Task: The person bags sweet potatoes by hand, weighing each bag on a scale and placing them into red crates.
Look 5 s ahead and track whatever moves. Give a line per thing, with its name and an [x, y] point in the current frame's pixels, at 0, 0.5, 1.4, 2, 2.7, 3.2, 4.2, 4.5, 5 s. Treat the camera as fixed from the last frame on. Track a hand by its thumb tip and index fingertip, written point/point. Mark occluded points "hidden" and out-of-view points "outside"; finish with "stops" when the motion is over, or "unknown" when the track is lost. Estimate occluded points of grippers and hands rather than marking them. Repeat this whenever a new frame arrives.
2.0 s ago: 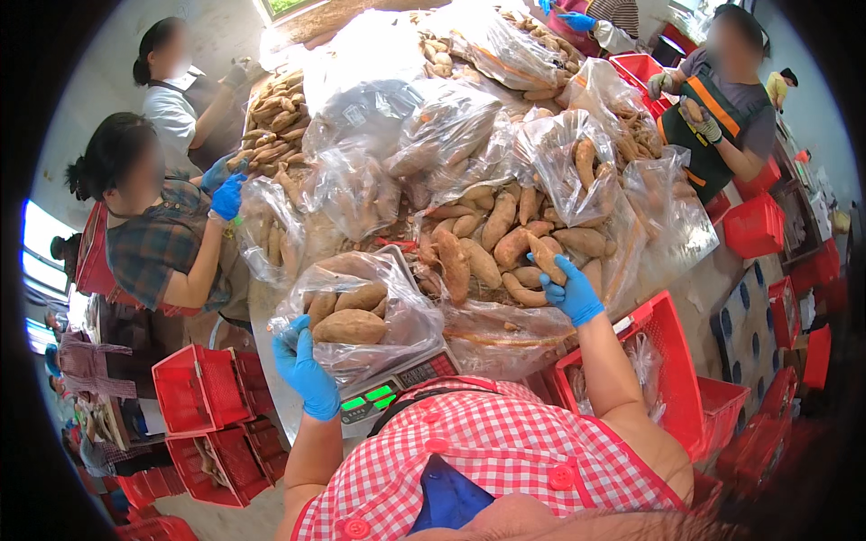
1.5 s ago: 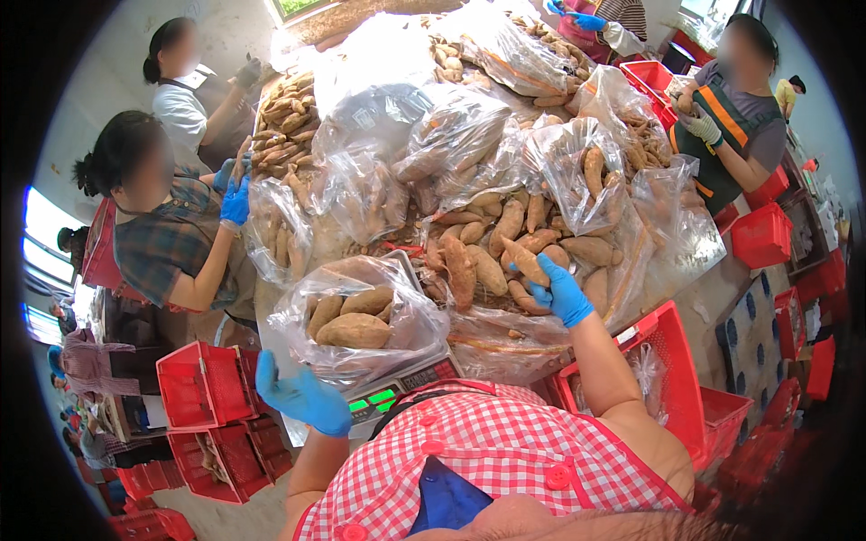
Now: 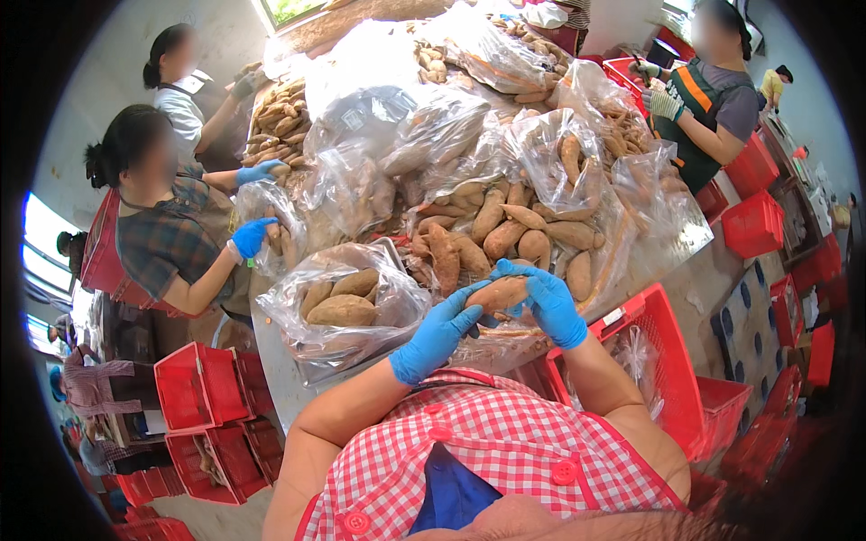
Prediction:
small tapered sweet potato: [497, 293] [494, 315] [498, 298] stops
plump reddish sweet potato: [533, 248] [533, 248] [524, 245] [522, 274] [364, 278] [335, 269] [305, 283] [371, 273] [367, 268]
clear bag of plump sweet potatoes: [344, 303] [344, 303] [344, 303] [344, 303] [344, 303] [350, 298] [344, 305] [353, 306] [361, 313]
left hand: [480, 309]/[486, 285] [493, 326]/[493, 322] [482, 316]/[490, 308] [481, 306]/[493, 303] [387, 301]/[371, 255] [335, 283]/[330, 255] [301, 292]/[265, 281] [373, 263]/[382, 255] [390, 251]/[394, 243]
right hand: [532, 281]/[506, 264] [519, 304]/[502, 295] [515, 252]/[532, 232] [536, 248]/[515, 256] [437, 284]/[443, 256] [382, 254]/[371, 248] [401, 241]/[403, 234] [407, 225]/[403, 210] [404, 257]/[388, 249]

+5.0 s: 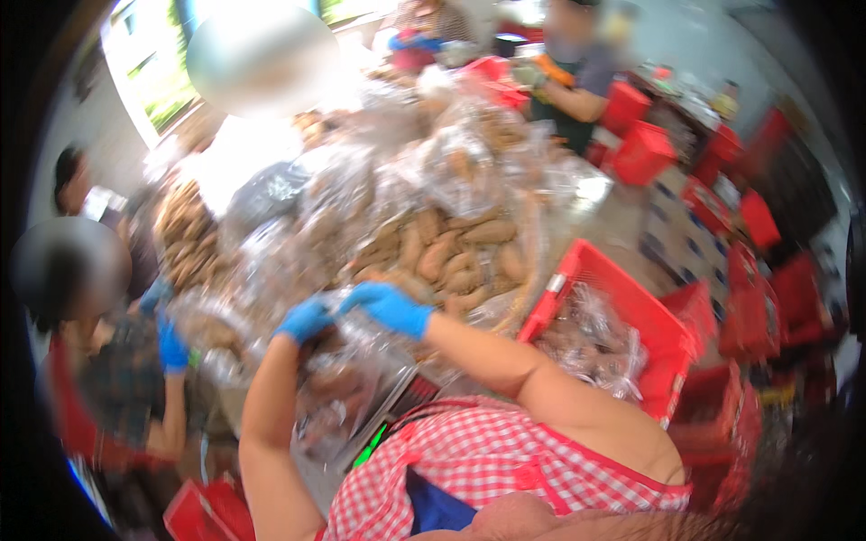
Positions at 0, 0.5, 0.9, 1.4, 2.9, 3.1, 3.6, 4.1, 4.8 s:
plump reddish sweet potato: [328, 335] [322, 332] [318, 330] [325, 321] hidden hidden [298, 379] stops
clear bag of plump sweet potatoes: [341, 379] [345, 390] [331, 380] [330, 384] [306, 352] [297, 367] [323, 378] [325, 380] [315, 410]
left hand: [341, 313]/[340, 305] [335, 309]/[339, 310] [320, 327]/[328, 311] [329, 335]/[328, 314] [252, 380]/[245, 375] [217, 372]/[212, 372] [246, 359]/[246, 361] [277, 380]/[249, 387] [259, 465]/[260, 430]
right hand: [361, 309]/[344, 307] [359, 312]/[347, 312] [373, 303]/[367, 302] [345, 322]/[341, 312] [343, 294]/[333, 260] [351, 292]/[350, 287] [349, 292]/[348, 292] [361, 295]/[371, 259] [372, 377]/[332, 372]

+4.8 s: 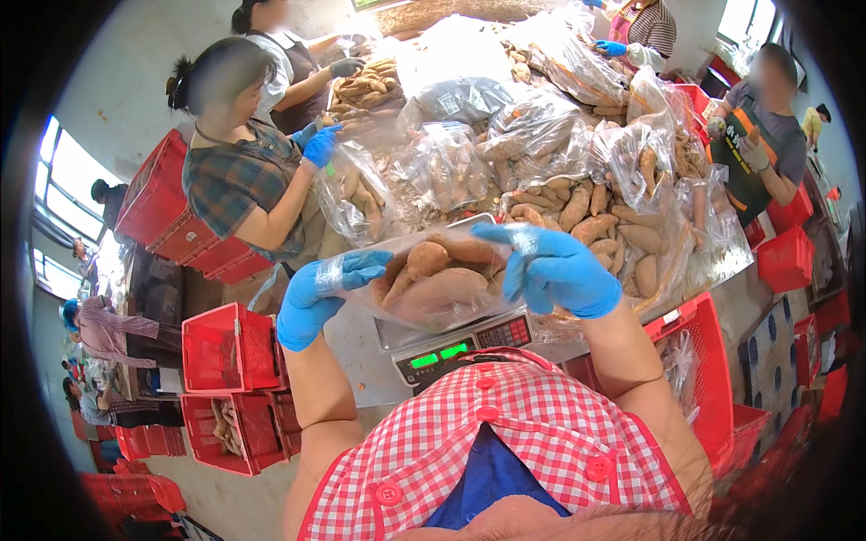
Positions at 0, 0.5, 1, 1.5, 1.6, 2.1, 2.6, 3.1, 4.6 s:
clear bag of plump sweet potatoes: [437, 281] [448, 302] [439, 280] [462, 308] [459, 302] [444, 283] [457, 272] [668, 341] [652, 441]
knotted clear bag of sweet potatoes: [666, 441] [666, 441] [666, 441] [666, 441] [666, 441] [666, 441] [666, 441] [665, 449] [696, 421]
left hand: [347, 300]/[374, 269] [412, 243]/[426, 233] [370, 257]/[370, 261] [439, 286]/[469, 272] [421, 279]/[444, 269] [403, 251]/[408, 238] [432, 246]/[436, 245] [651, 309]/[655, 311] [615, 368]/[618, 363]
right hand: [526, 271]/[486, 251] [389, 238]/[392, 243] [477, 266]/[476, 276] [442, 265]/[428, 234] [439, 271]/[425, 248] [463, 333]/[464, 326] [542, 330]/[535, 309] [669, 408]/[668, 404] [639, 447]/[633, 457]

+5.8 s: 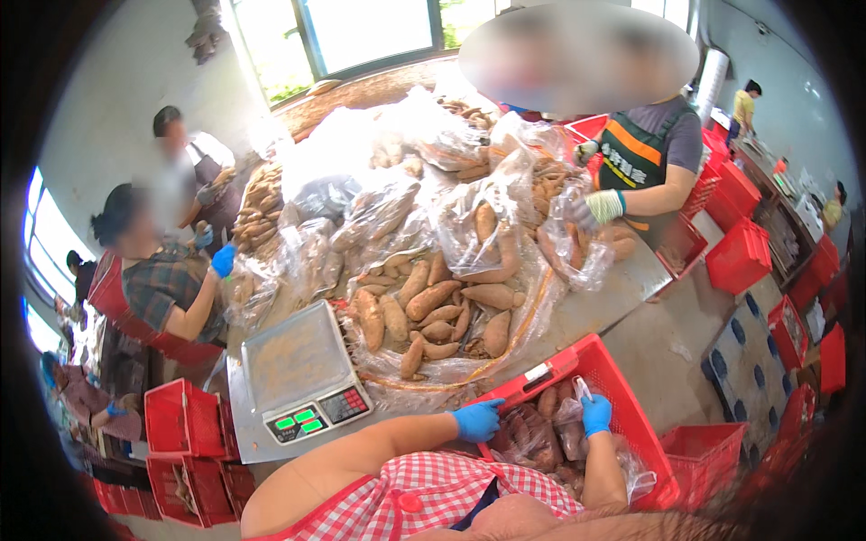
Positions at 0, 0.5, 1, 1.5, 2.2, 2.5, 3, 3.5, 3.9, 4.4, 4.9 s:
clear bag of long sweet potatoes: [483, 230] [483, 230] [483, 230] [483, 230] [483, 230] [482, 226] [483, 233] [444, 204] [319, 281] [239, 341] [260, 350]
left hand: [494, 432]/[489, 431] [490, 433]/[493, 429] [343, 367]/[352, 361] [256, 341]/[259, 333] [406, 282]/[404, 266] [483, 256]/[468, 246] [471, 264]/[468, 256] [368, 181]/[389, 175] [216, 199]/[229, 194] [188, 327]/[198, 304] [219, 347]/[220, 334]
right hand: [587, 400]/[588, 401] [613, 458]/[629, 453] [543, 390]/[556, 373] [414, 391]/[403, 372] [503, 243]/[530, 219] [515, 275]/[514, 276] [513, 230]/[530, 221] [516, 155]/[504, 156] [414, 159]/[402, 153] [277, 316]/[265, 307] [315, 328]/[307, 326]

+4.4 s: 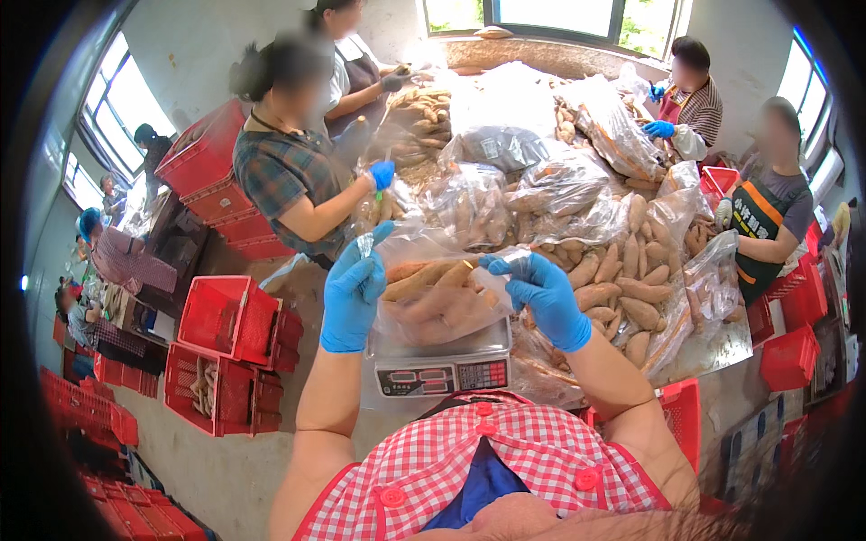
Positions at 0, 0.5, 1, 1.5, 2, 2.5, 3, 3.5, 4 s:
clear bag of long sweet potatoes: [436, 293] [429, 300] [450, 308] [443, 307] [445, 310] [458, 299] [463, 308] stops
left hand: [368, 257]/[382, 228] [375, 284]/[380, 268] [394, 288]/[401, 279] [389, 292]/[390, 279] [394, 303]/[380, 287] [413, 296]/[411, 290] [446, 314]/[442, 304] [443, 319]/[438, 314] [442, 313]/[438, 310]
right hand: [514, 283]/[501, 268] [514, 299]/[506, 294] [536, 303]/[525, 289] [524, 313]/[524, 290] [532, 320]/[544, 296] [486, 353]/[466, 330] [534, 351]/[528, 330] [606, 283]/[616, 275] [616, 267]/[603, 260]

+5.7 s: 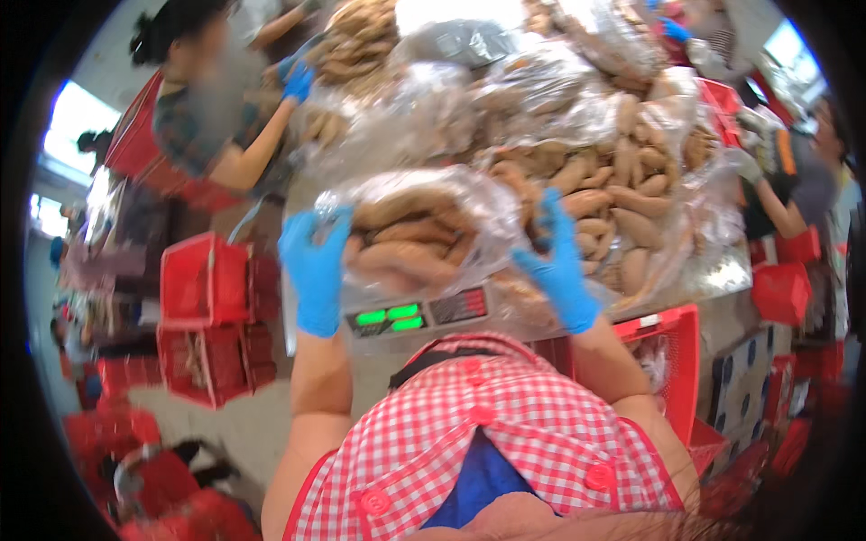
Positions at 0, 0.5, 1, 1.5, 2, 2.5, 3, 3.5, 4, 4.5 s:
clear bag of long sweet potatoes: [413, 239] [423, 234] [412, 230] [411, 235] [422, 232] [384, 245] [395, 243] [391, 246] [409, 230] [407, 238]
long large sweet potato: [639, 203] [639, 203] [622, 205] [660, 194] [633, 199] [395, 225] [397, 237] [397, 237] [420, 232] hidden
left hand: [343, 220]/[331, 221] [425, 233]/[422, 197] [425, 244]/[415, 194] [425, 242]/[418, 193] [361, 223]/[369, 206] [329, 213]/[339, 194] [332, 222]/[329, 204] [342, 222]/[337, 213] [403, 236]/[410, 212] [382, 227]/[378, 193]
right hand: [513, 250]/[542, 196] [575, 228]/[572, 211] [638, 174]/[653, 180] [682, 204]/[691, 188] [653, 219]/[662, 161] [412, 246]/[382, 203] [476, 194]/[465, 162] [448, 246]/[431, 225] [452, 247]/[446, 223] [435, 236]/[420, 219]

